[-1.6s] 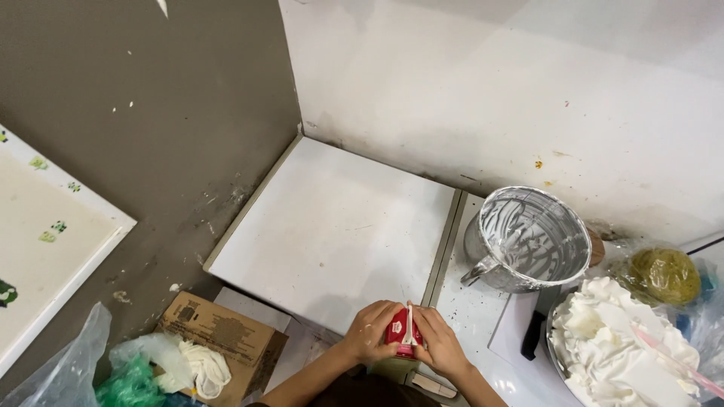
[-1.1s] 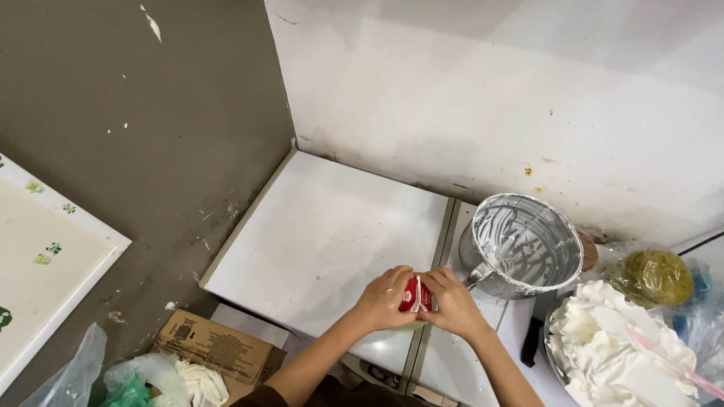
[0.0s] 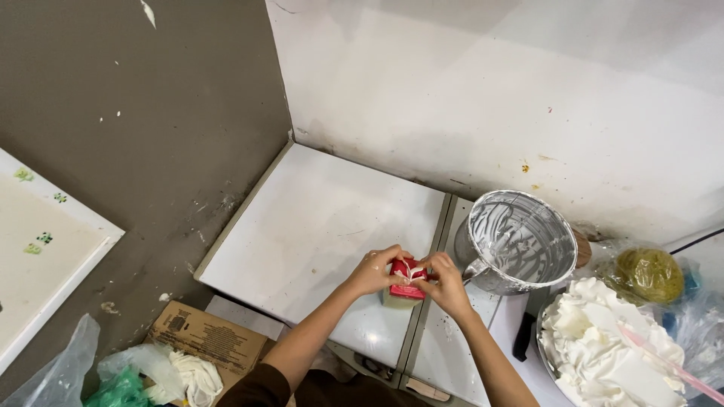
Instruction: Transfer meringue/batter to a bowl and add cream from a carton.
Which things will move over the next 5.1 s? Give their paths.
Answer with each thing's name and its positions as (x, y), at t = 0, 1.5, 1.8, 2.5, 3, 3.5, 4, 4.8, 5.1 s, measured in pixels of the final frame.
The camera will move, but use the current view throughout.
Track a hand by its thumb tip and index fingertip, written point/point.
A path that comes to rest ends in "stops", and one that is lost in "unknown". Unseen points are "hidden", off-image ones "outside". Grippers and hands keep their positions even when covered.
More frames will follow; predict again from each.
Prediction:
red and yellow cream carton: (405, 283) (379, 295) (380, 293) (378, 296) (379, 303) (390, 304) (594, 378) (507, 260) (506, 230)
steel mixing bowl with handle: (517, 243) (517, 243) (517, 243) (517, 243) (517, 243) (517, 243) (521, 246) (396, 256) (388, 258)
left hand: (408, 287)/(406, 264) (368, 295)/(375, 287) (354, 277)/(359, 281) (359, 311)/(359, 289) (369, 315)/(369, 281) (382, 322)/(383, 280) (486, 300)/(479, 275) (359, 295)/(357, 269) (354, 300)/(348, 267)
right hand: (415, 283)/(419, 267) (387, 296)/(384, 285) (400, 296)/(399, 285) (403, 312)/(411, 295) (378, 323)/(390, 282) (379, 324)/(389, 294) (540, 395)/(578, 375) (511, 288)/(514, 245) (513, 239)/(485, 206)

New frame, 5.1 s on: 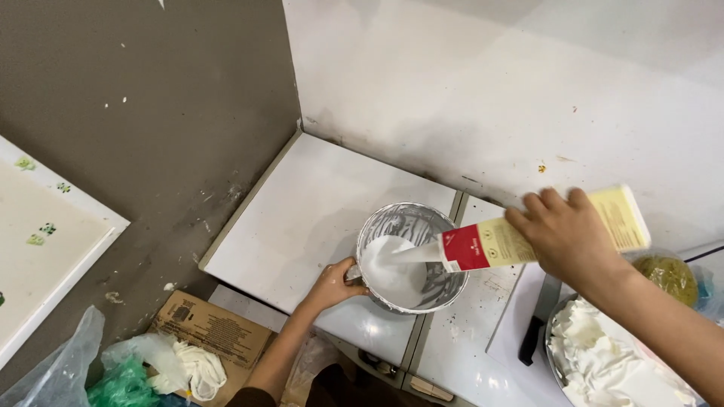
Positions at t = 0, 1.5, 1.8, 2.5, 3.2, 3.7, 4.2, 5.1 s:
red and yellow cream carton: (537, 235) (420, 243) (420, 248) (419, 263) (416, 257) (409, 243) (429, 240) (424, 262)
steel mixing bowl with handle: (411, 258) (427, 283) stops
left hand: (369, 297)/(363, 263) (410, 228)/(408, 214) (416, 257)/(423, 211) (411, 235)/(415, 222) (412, 210)/(411, 210) (401, 223)/(402, 204) (430, 230)/(420, 213) (438, 248)/(445, 226)
right hand: (544, 245)/(516, 209) (433, 245)/(433, 226) (425, 263)/(439, 209) (434, 242)/(439, 220) (426, 242)/(433, 215) (422, 242)/(428, 201) (467, 263)/(462, 203) (440, 240)/(445, 238)

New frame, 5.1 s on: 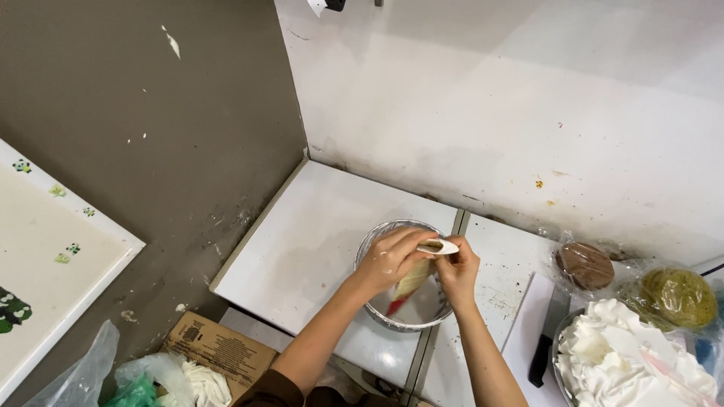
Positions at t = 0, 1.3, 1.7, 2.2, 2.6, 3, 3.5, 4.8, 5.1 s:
red and yellow cream carton: (419, 269) (418, 257) (424, 254) (429, 257) (428, 242) (434, 244) (444, 233) (428, 236) (453, 259)
left hand: (427, 253)/(432, 232) (404, 236)/(416, 231) (405, 238)/(419, 232) (408, 240)/(417, 233) (405, 237)/(410, 228) (411, 238)/(410, 226) (412, 238)/(412, 229) (404, 249)/(405, 242) (397, 251)/(402, 243)
right hand: (436, 249)/(441, 246) (442, 246)/(433, 231) (441, 246)/(436, 232) (426, 253)/(429, 237) (435, 251)/(433, 239) (438, 247)/(436, 235) (432, 244)/(435, 236) (425, 259)/(428, 248) (450, 280)/(462, 221)

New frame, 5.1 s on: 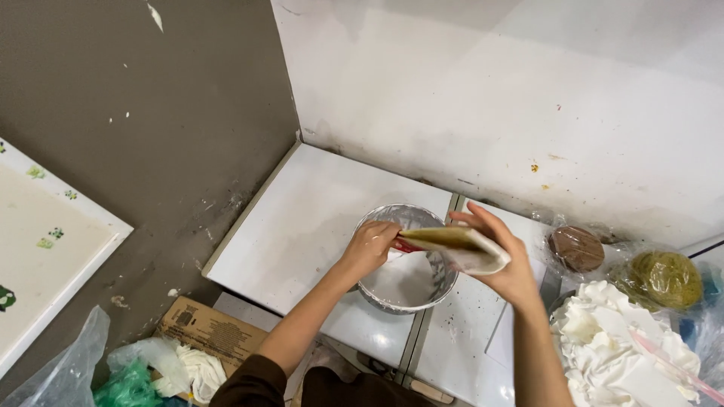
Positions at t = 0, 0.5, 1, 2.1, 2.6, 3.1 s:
red and yellow cream carton: (450, 245) (481, 282) (477, 297) (509, 288) (451, 287) (451, 287)
steel mixing bowl with handle: (403, 260) (403, 260) (402, 264) (378, 230) (368, 251) (368, 251)
left hand: (393, 238)/(399, 229) (368, 255)/(360, 212) (369, 303)/(351, 261) (359, 273)/(331, 243) (364, 301)/(328, 273) (300, 400)/(260, 379)
right hand: (448, 266)/(461, 207) (500, 314)/(508, 283) (500, 327)/(501, 294) (532, 321)/(538, 308) (467, 290)/(457, 282) (374, 350)/(371, 334)

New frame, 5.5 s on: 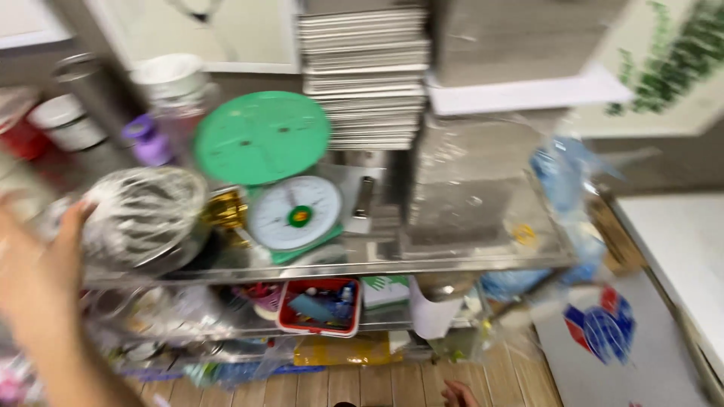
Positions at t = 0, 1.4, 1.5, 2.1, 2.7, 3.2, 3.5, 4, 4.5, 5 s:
left hand: (83, 224)/(39, 232) outside outside outside outside outside outside outside outside outside
right hand: (449, 388)/(450, 378) outside outside outside unknown

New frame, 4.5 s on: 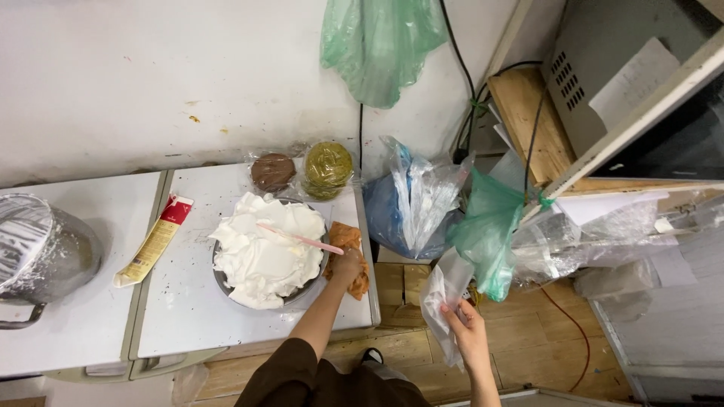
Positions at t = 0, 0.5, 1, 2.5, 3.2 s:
small clear plastic bag: (446, 301) (433, 309) (447, 306) (417, 307) (435, 273)
left hand: (359, 266)/(357, 260) (424, 284)/(422, 275) (411, 271)/(416, 268) (422, 300)/(419, 296) (415, 277)/(426, 261)
right hand: (443, 308)/(440, 300) (438, 324)/(438, 310) (488, 299)/(489, 283) (434, 302)/(431, 307) (417, 284)/(421, 281)

